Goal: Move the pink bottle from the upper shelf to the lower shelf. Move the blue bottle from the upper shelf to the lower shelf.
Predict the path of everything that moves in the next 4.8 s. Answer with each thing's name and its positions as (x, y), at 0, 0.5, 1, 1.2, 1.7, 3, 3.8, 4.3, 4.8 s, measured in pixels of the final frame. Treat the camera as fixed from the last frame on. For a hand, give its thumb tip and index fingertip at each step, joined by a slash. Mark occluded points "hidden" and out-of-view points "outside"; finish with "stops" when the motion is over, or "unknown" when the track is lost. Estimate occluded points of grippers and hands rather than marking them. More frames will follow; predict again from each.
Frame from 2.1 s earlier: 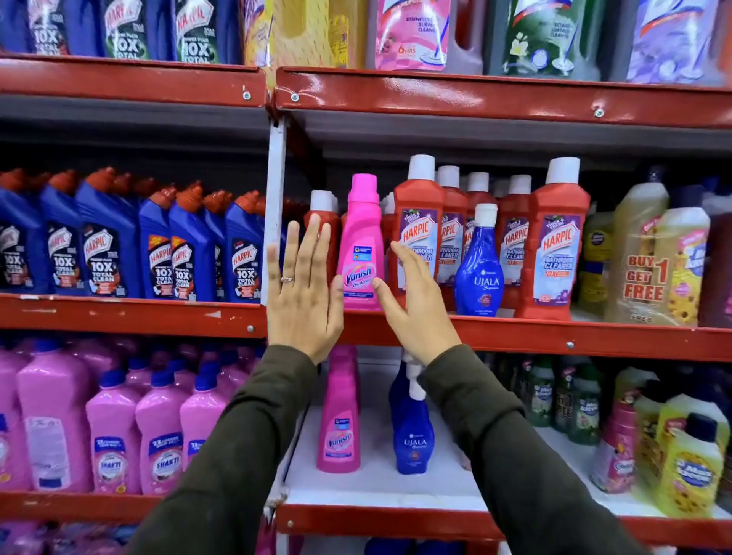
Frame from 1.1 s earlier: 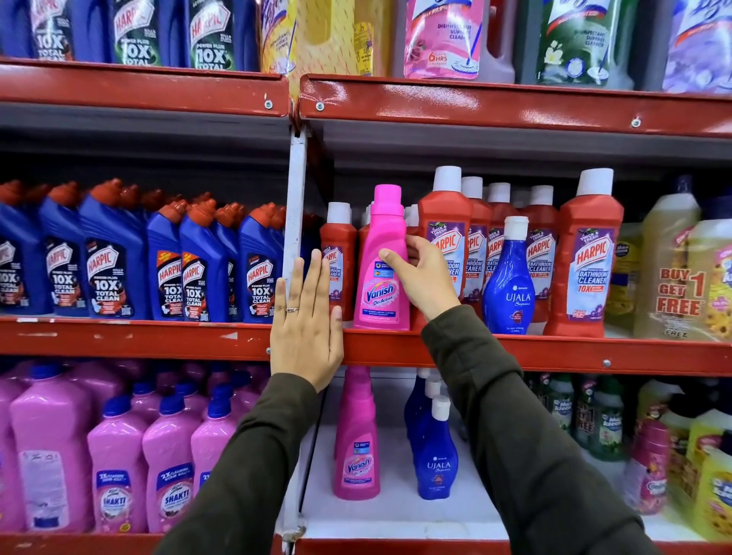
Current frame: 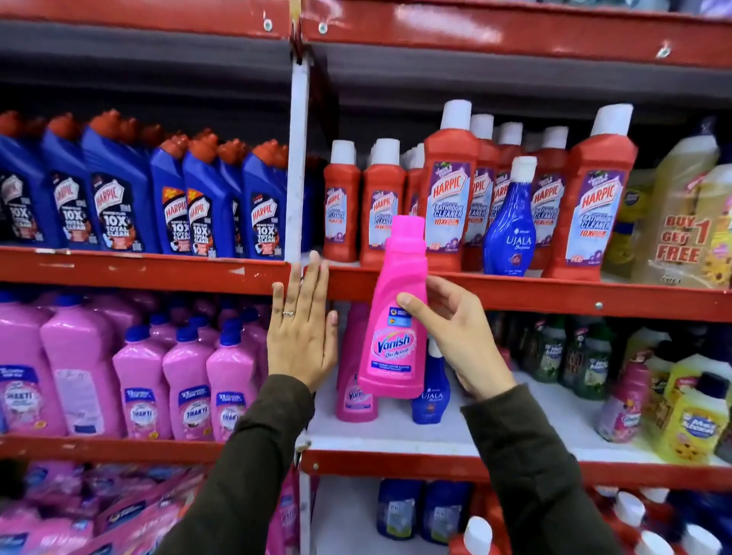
pink Vanish bottle: (397, 311) (368, 385) (357, 389) (358, 390) (359, 388) (353, 388) stops
blue Ujala bottle: (511, 227) (511, 227) (511, 227) (511, 227) (511, 227) (512, 225) (533, 215) (490, 353) (449, 403)
left hand: (326, 308)/(316, 261) (323, 421)/(312, 379) (322, 428)/(306, 389) (322, 429)/(304, 389) (318, 429)/(302, 389) (442, 271)/(435, 225) (444, 271)/(436, 227) (411, 371)/(400, 326) (383, 431)/(363, 392)
right hand: (402, 298)/(405, 279) (371, 389)/(379, 365) (358, 391)/(368, 371) (360, 388)/(369, 368) (360, 388)/(369, 367) (520, 232)/(513, 214) (547, 214)/(540, 198) (501, 358)/(497, 332) (456, 408)/(456, 386)

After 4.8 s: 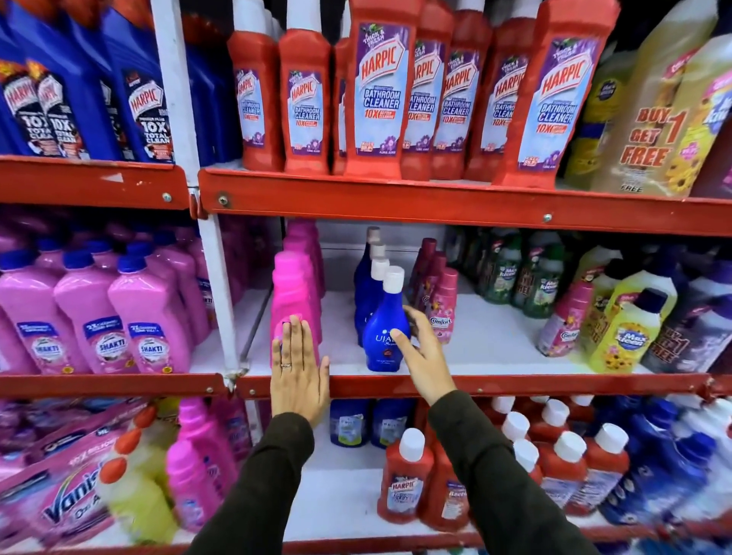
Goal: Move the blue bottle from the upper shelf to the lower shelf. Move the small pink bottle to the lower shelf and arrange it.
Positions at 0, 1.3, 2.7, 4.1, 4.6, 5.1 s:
small pink Comfort bottle: (565, 320) (565, 320) (538, 320) (451, 330) stops
left hand: (319, 356)/(294, 319) (319, 357)/(299, 320) (396, 359)/(382, 322) (415, 367)/(404, 323) (452, 336)/(441, 322) (454, 337)/(436, 323)
right hand: (394, 331)/(397, 310) (421, 330)/(434, 305) (535, 312)/(556, 304) (481, 327)/(479, 317) (482, 329)/(451, 330) (483, 330)/(461, 329)

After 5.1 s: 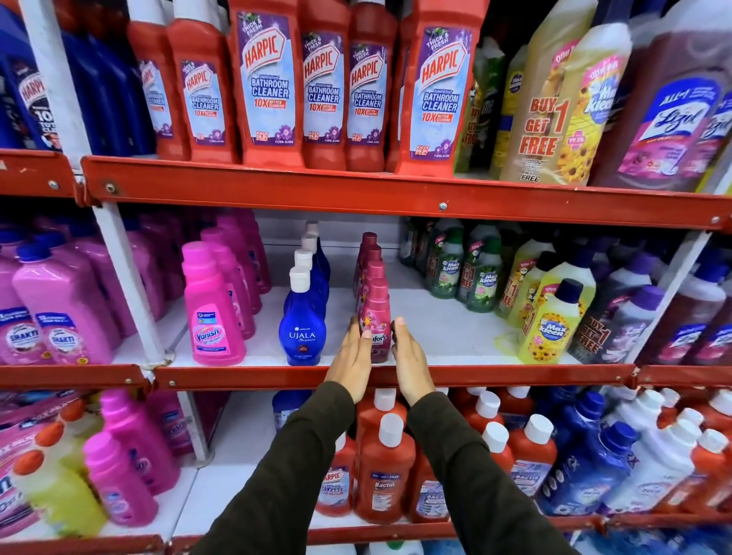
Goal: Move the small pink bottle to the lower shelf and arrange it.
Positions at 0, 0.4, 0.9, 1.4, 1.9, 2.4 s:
left hand: (370, 327)/(361, 314) (309, 335)/(304, 310) (282, 321)/(290, 316) (278, 320)/(280, 309) (190, 333)/(193, 311) (189, 321)/(208, 319)
right hand: (396, 320)/(378, 320) (352, 333)/(342, 317) (320, 321)/(305, 320) (312, 322)/(316, 315) (261, 338)/(260, 323) (223, 323)/(219, 326)

